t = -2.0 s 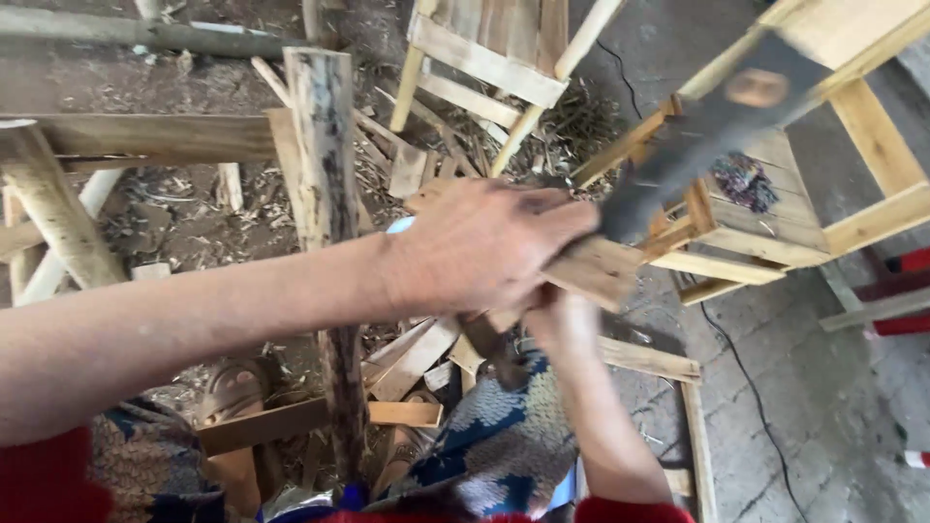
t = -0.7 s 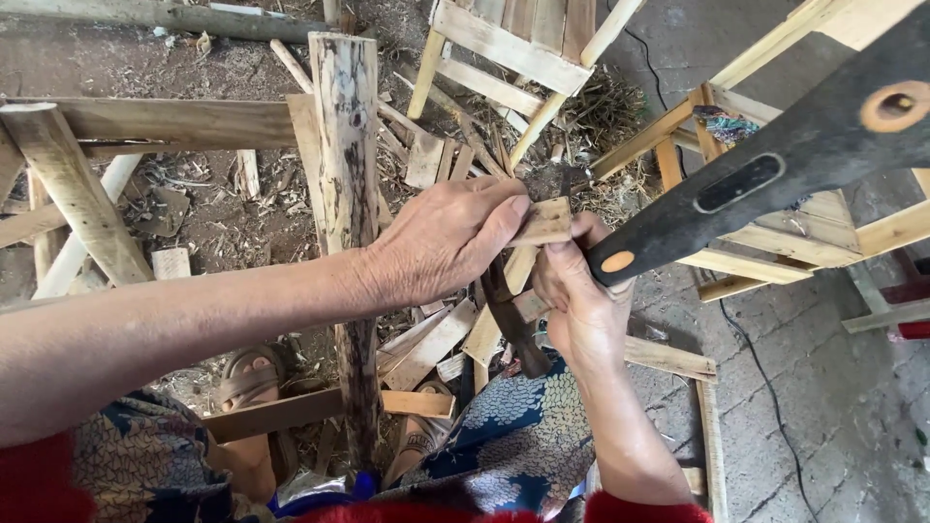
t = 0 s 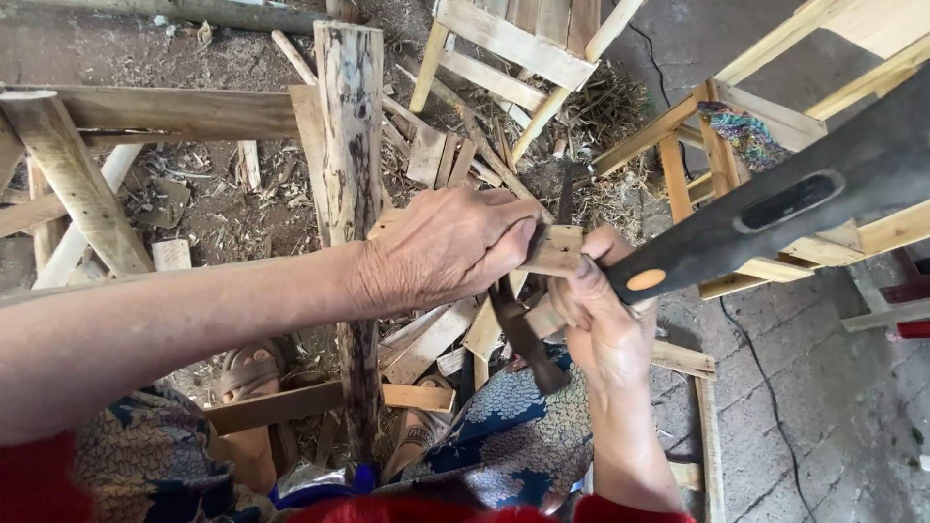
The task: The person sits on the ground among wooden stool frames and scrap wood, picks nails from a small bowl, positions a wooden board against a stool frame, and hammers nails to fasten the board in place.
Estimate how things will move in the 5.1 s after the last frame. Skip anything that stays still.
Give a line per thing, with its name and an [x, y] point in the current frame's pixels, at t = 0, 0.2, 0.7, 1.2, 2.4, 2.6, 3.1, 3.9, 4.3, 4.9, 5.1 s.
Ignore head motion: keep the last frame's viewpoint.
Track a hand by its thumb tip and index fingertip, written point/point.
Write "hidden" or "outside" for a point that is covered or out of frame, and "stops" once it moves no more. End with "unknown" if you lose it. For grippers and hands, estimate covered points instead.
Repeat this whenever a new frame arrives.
claw hammer with black grip: [661, 264] [649, 259] [649, 259] [746, 252] [623, 261] [625, 283] [610, 213] [607, 219] [606, 207] [630, 237] [643, 247]
short wooden board: [487, 243] [494, 249] [500, 241] [472, 231] [455, 183] [459, 171] [442, 146] [453, 173] [456, 184] [489, 153] [489, 161]
left hand: [528, 230]/[507, 236] [524, 232]/[509, 240] [526, 218]/[517, 228] [514, 201]/[525, 149] [491, 159]/[509, 110] [493, 140]/[507, 82] [478, 116]/[475, 131] [490, 150]/[493, 171] [487, 180]/[493, 167] [514, 159]/[518, 74] [533, 150]/[542, 75]
right hand: [586, 263]/[580, 272] [566, 266]/[565, 261] [573, 254]/[570, 225] [778, 223]/[700, 227] [608, 267]/[715, 208] [648, 211]/[619, 221] [592, 200]/[610, 185] [583, 200]/[581, 197] [585, 196]/[604, 171] [647, 175]/[675, 158] [646, 197]/[703, 140]

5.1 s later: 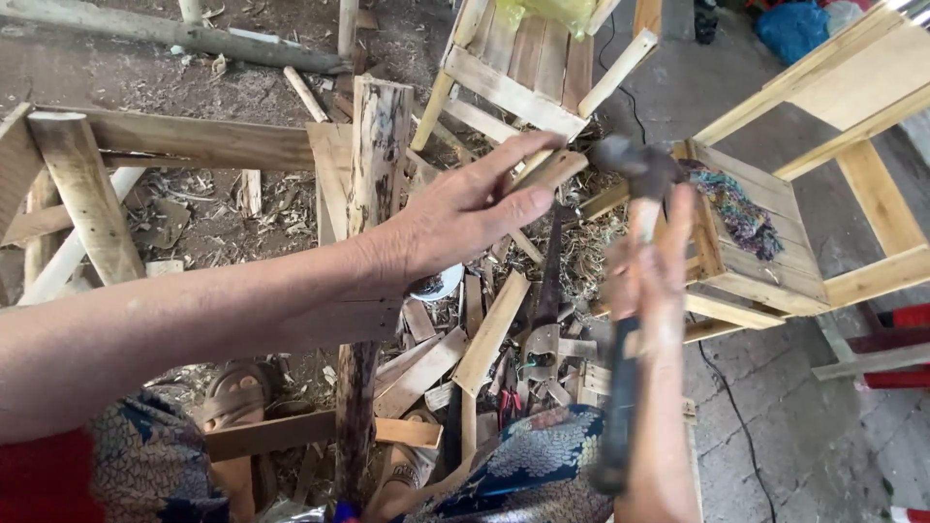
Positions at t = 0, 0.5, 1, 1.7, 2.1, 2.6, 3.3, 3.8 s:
claw hammer with black grip: [634, 291] [585, 268] [576, 232] [621, 135] [621, 91] [644, 125] [619, 222] [658, 179]
short wooden board: [501, 206] [464, 215] [426, 172] [338, 102] [337, 100] [342, 106] [334, 82] [345, 65]
left hand: [543, 200]/[551, 135] [481, 122]/[516, 154] [466, 92]/[462, 104] [390, 75]/[386, 111] [389, 73]/[391, 108] [385, 91]/[376, 119] [385, 48]/[437, 41] [418, 77]/outside
right hand: [638, 245]/[687, 198] [562, 262]/[588, 232] [552, 223]/[570, 212] [567, 100]/[586, 75] [507, 77]/[515, 21] [549, 92]/[552, 49] [615, 137]/[619, 127] [615, 218]/[610, 208]

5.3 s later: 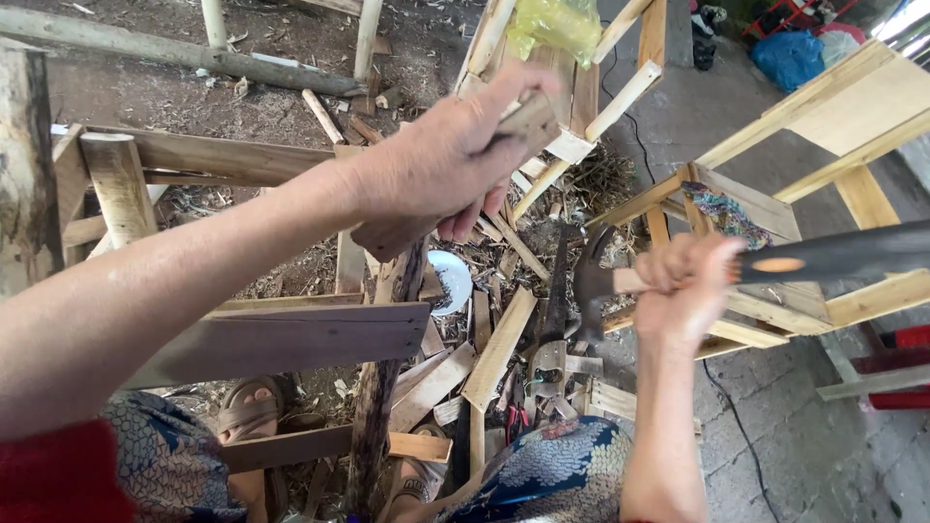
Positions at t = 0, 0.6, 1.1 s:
claw hammer with black grip: [734, 269] [744, 239] [748, 247]
short wooden board: [462, 177] [486, 216] [496, 232]
left hand: [522, 144]/[536, 115] [514, 217]/[537, 166] [526, 249]/[552, 191]
right hand: [747, 233]/[699, 278] [795, 204]/[706, 258] [823, 225]/[729, 252]

